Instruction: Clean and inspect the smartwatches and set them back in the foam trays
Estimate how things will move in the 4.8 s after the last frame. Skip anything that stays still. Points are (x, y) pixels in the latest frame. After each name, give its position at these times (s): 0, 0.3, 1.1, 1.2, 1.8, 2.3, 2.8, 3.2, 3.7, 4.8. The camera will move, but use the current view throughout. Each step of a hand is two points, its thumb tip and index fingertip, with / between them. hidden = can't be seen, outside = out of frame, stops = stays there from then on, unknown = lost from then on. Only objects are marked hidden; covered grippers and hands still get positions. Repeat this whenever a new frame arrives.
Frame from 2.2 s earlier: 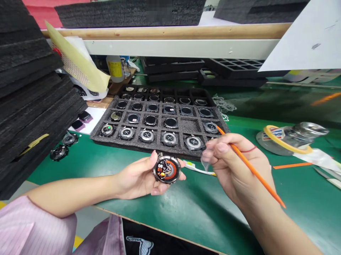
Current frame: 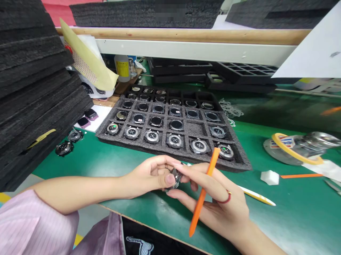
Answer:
long orange plastic spudger: (205, 191) (210, 189) outside outside outside outside (197, 177) (196, 179) (220, 176) (198, 185)
white cleaning cloth: (326, 169) (326, 169) (326, 169) (336, 164) (329, 127) (327, 136) (175, 173) (176, 171) (189, 165) (188, 169)
left hand: (178, 178)/(181, 168) (180, 182)/(181, 168) (180, 171)/(181, 173) (179, 174)/(179, 174) (180, 180)/(180, 177) (179, 182)/(180, 182) (181, 190)/(179, 189) (181, 187)/(177, 190) (182, 189)/(183, 188) (175, 157)/(178, 180)
right hand: (172, 187)/(172, 166) (171, 189)/(177, 170) outside outside (329, 133)/(329, 135) (318, 133)/(334, 139) (178, 171)/(180, 174) (174, 170)/(180, 177) (186, 164)/(196, 168) (171, 185)/(170, 173)

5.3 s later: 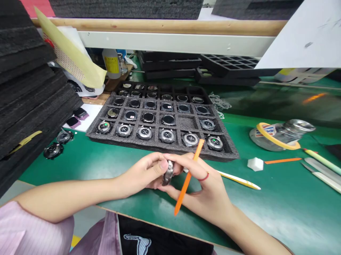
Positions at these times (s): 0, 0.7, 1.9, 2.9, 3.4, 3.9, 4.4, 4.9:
round black smartwatch: (168, 173) (169, 174) (160, 172) stops
long orange plastic spudger: (189, 177) (193, 182) (290, 179) outside (217, 198) (216, 193) (212, 207) (213, 215)
left hand: (176, 160)/(171, 168) (175, 163)/(164, 168) (172, 183)/(170, 172) (172, 176)/(171, 175) (174, 183)/(168, 177) stops
right hand: (162, 182)/(163, 158) (163, 185)/(165, 158) (246, 147)/(246, 146) (330, 132)/(312, 133) (179, 180)/(177, 183) (178, 178)/(179, 183) (182, 185)/(183, 192) (184, 187)/(187, 199)

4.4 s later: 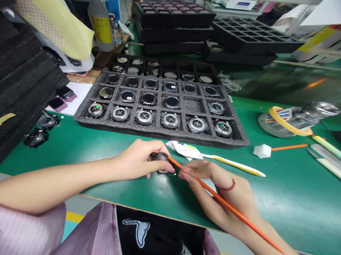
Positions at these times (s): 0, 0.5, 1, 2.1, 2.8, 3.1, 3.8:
long orange plastic spudger: (225, 203) (224, 211) (209, 209) (213, 206) (229, 193) (223, 202) (209, 213)
right hand: (187, 176)/(189, 185) (188, 178)/(193, 192) (184, 181)/(187, 190) (186, 180)/(188, 189) (183, 168)/(186, 173) (186, 174)/(189, 183) (184, 183)/(186, 192)

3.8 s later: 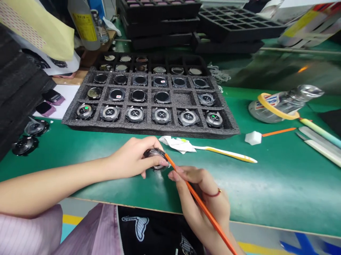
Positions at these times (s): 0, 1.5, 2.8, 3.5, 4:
round black smartwatch: (156, 158) (159, 164) stops
long orange plastic spudger: (201, 204) (206, 203) (204, 216) (304, 169) outside
left hand: (168, 163)/(162, 159) (164, 168)/(168, 159) (164, 171)/(167, 161) (161, 169)/(166, 161) (164, 170)/(169, 157)
right hand: (177, 177)/(179, 186) (178, 180)/(179, 184) (181, 186)/(182, 192) (263, 146)/(256, 142) outside/(325, 88)

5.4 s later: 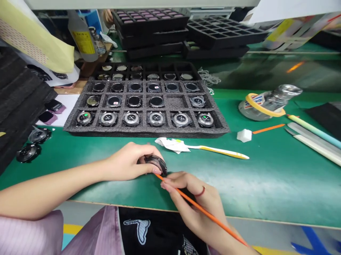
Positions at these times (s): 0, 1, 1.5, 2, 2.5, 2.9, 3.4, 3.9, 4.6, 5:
long orange plastic spudger: (201, 210) (204, 206) (206, 206) (202, 215) (205, 208) (199, 210) (220, 216) (209, 213) (198, 222) (203, 226)
left hand: (162, 170)/(163, 167) (164, 170)/(164, 166) (164, 169)/(163, 166) (162, 169)/(163, 160) (162, 173)/(159, 160) (162, 173)/(158, 160) (166, 179)/(162, 166) (167, 177)/(157, 163) (168, 177)/(156, 164) (164, 172)/(169, 161)
right hand: (169, 188)/(171, 195) (181, 180)/(182, 187) (179, 181)/(181, 188) (176, 185)/(176, 190) (176, 179)/(175, 185) (172, 179)/(172, 184) (180, 184)/(181, 187) (180, 183)/(181, 188) (177, 191)/(178, 202) (177, 193)/(175, 198)

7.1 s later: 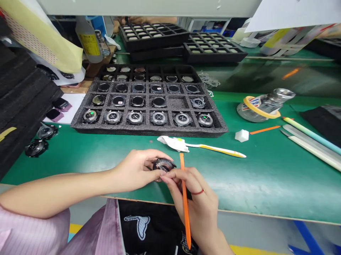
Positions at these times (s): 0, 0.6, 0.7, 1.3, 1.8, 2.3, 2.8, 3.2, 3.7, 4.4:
round black smartwatch: (164, 168) (162, 165) (162, 164) (159, 158) (161, 162) (162, 161) stops
long orange plastic spudger: (185, 200) (228, 208) (229, 207) (324, 143) outside (210, 204) (212, 202) (214, 196) stops
left hand: (165, 173)/(173, 163) (169, 165)/(170, 159) (168, 165)/(170, 158) (165, 160)/(166, 155) (162, 163)/(164, 155) (163, 161)/(168, 153) (165, 160)/(169, 155) stops
right hand: (168, 176)/(167, 177) (201, 176)/(189, 168) (199, 174)/(191, 167) (286, 110)/(271, 115) (287, 89)/(283, 96) (180, 174)/(180, 177) (179, 170)/(179, 175) stops

